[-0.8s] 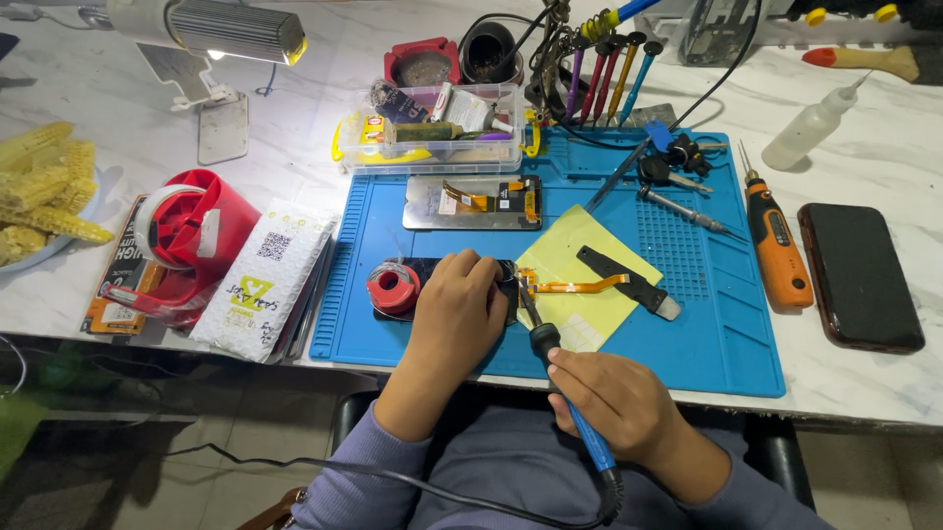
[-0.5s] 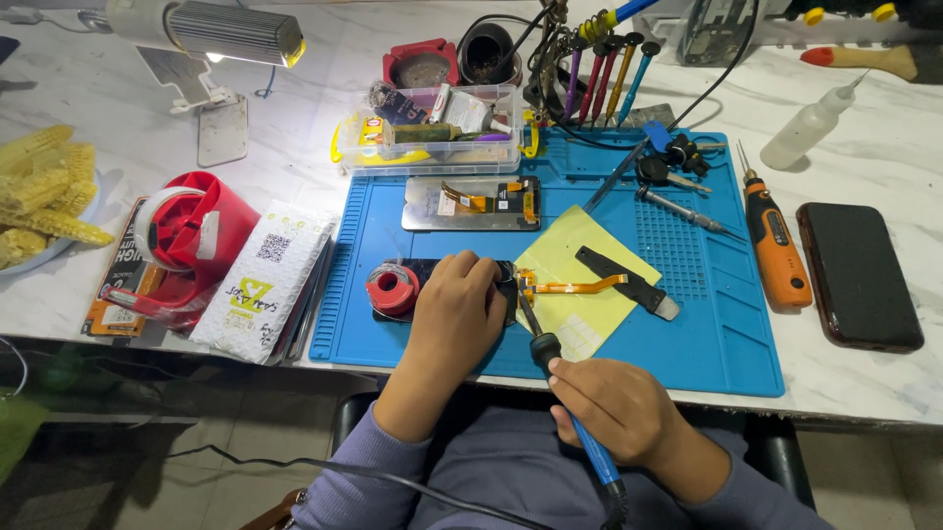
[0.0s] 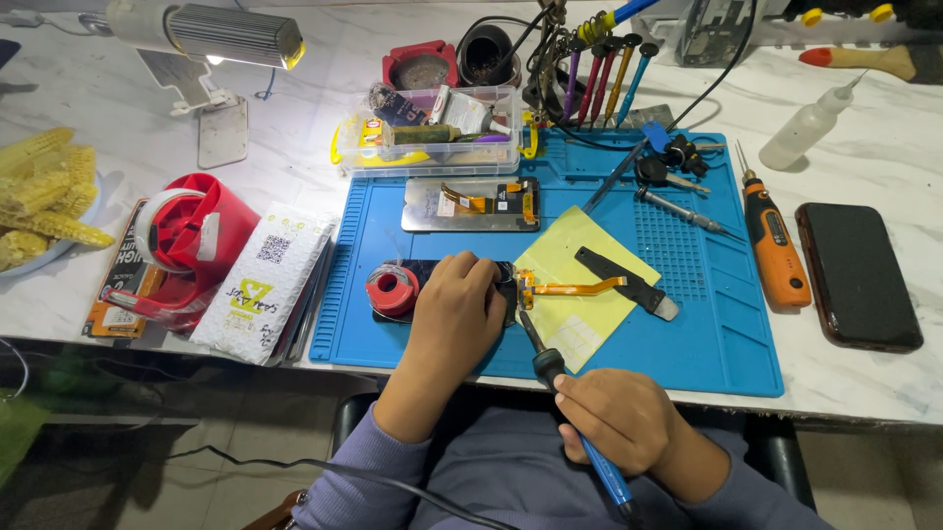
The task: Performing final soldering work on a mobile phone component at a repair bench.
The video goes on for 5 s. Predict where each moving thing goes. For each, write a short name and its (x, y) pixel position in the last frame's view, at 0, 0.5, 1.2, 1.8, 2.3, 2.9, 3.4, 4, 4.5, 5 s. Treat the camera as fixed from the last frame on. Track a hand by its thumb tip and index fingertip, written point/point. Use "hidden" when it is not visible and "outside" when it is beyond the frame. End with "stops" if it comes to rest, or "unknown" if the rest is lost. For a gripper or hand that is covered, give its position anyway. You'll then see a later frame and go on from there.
blue-handled soldering iron: (575, 409) (581, 411) (566, 385) stops
right hand: (566, 423)/(559, 401) (577, 428)/(570, 401) (554, 399)/(553, 375) (551, 400)/(551, 378) (553, 398)/(553, 376) (549, 400)/(549, 378) (551, 400)/(551, 378) (553, 404)/(551, 380) stops

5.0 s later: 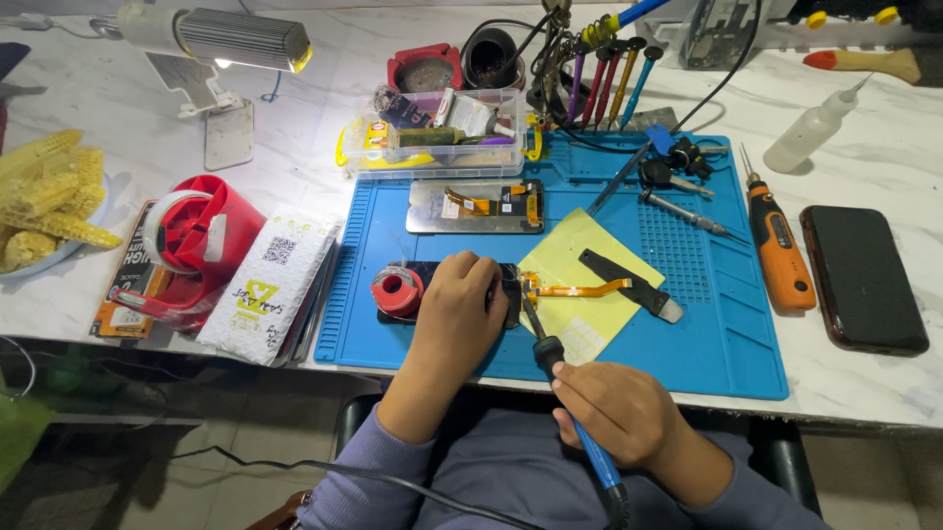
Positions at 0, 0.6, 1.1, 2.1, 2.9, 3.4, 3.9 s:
right hand: (556, 408)/(556, 387) (558, 407)/(557, 386) (559, 410)/(559, 388) (569, 424)/(565, 400) (564, 417)/(563, 391) stops

